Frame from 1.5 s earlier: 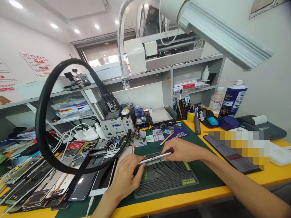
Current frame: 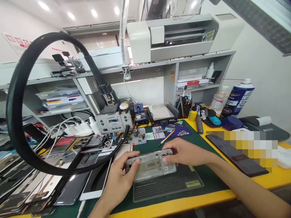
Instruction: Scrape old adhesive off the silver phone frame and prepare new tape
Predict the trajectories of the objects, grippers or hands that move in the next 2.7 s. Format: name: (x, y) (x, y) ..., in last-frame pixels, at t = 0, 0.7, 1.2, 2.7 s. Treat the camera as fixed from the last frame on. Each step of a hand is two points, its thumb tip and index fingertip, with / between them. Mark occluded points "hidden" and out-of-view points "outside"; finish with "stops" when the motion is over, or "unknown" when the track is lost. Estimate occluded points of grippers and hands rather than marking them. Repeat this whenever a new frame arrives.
silver phone frame: (151, 165) (156, 175) (159, 175) (161, 178)
left hand: (139, 160)/(140, 155) (149, 170)/(150, 167) (153, 174)/(151, 175) (132, 157)/(133, 158)
right hand: (163, 162)/(168, 162) (160, 152)/(161, 152) (157, 149)/(157, 143) (143, 162)/(140, 162)

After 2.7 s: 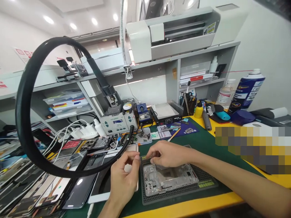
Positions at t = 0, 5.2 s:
silver phone frame: (170, 178) (167, 172)
left hand: (138, 156)/(139, 158) (102, 104)/(97, 103)
right hand: (150, 162)/(147, 162) (169, 141)/(168, 137)

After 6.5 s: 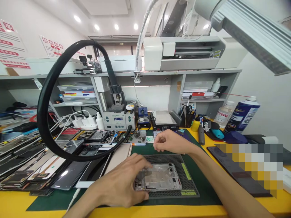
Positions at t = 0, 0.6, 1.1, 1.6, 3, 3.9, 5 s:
silver phone frame: (158, 177) (159, 177) (153, 169) (155, 167) (154, 164) (153, 165) (153, 166)
left hand: (146, 195)/(153, 170) (142, 198)/(151, 181) (142, 173)/(151, 169) (144, 169)/(151, 161) (145, 166)/(149, 157) (146, 164)/(150, 161) (146, 166)/(151, 163)
right hand: (151, 147)/(155, 150) (155, 157)/(155, 161) (159, 167)/(158, 170) (159, 163)/(157, 167) (160, 159)/(157, 163) (160, 161)/(157, 164) (158, 161)/(157, 165)

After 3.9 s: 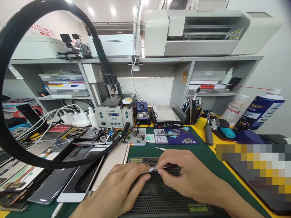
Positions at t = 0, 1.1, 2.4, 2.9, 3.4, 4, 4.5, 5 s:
silver phone frame: (154, 170) (154, 170) (156, 182) stops
left hand: (146, 176)/(151, 171) (146, 178)/(152, 174) (148, 193)/(151, 197) (149, 192)/(149, 198) (152, 194)/(152, 203) (153, 193)/(152, 203) (149, 194)/(152, 204) (149, 192)/(152, 202)
right hand: (163, 170)/(160, 176) (162, 171)/(160, 177) (170, 188)/(169, 195) (167, 192)/(167, 199) (167, 194)/(168, 200) (167, 195)/(169, 202) (165, 192)/(171, 203) unknown

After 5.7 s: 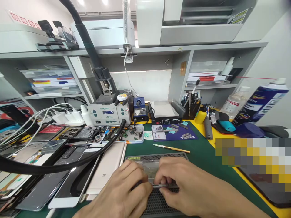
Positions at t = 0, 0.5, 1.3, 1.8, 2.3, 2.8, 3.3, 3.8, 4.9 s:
silver phone frame: (152, 176) (152, 176) (152, 175) (151, 174) (151, 174) (150, 174) (151, 174) (152, 176) (147, 152)
left hand: (145, 188)/(153, 195) (144, 186)/(152, 194) (145, 188)/(151, 197) (144, 186)/(150, 189) (145, 183)/(150, 186) (142, 179)/(149, 179) (143, 179)/(151, 178) (143, 182)/(151, 178) (132, 170)/(136, 157)
right hand: (166, 189)/(164, 192) (166, 189)/(163, 193) (166, 188)/(161, 190) (167, 187)/(162, 187) (167, 185)/(163, 188) (164, 177)/(160, 181) (162, 175)/(158, 178) (165, 181)/(160, 178) (159, 167)/(153, 174)

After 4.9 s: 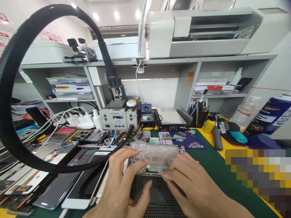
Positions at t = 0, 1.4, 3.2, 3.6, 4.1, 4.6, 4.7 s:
silver phone frame: (157, 159) (159, 163) (151, 160) (136, 163) (135, 166) (138, 172) (137, 172)
left hand: (142, 176)/(147, 163) (141, 171)/(148, 167) (146, 162)/(151, 166) (126, 147)/(130, 141) (130, 147)/(142, 149) (132, 147)/(149, 154) (130, 146)/(149, 156)
right hand: (170, 176)/(164, 182) (170, 176)/(166, 184) (164, 178)/(156, 180) (183, 144)/(187, 147) (173, 151)/(174, 148) (175, 139)/(177, 141) (179, 136)/(181, 141)

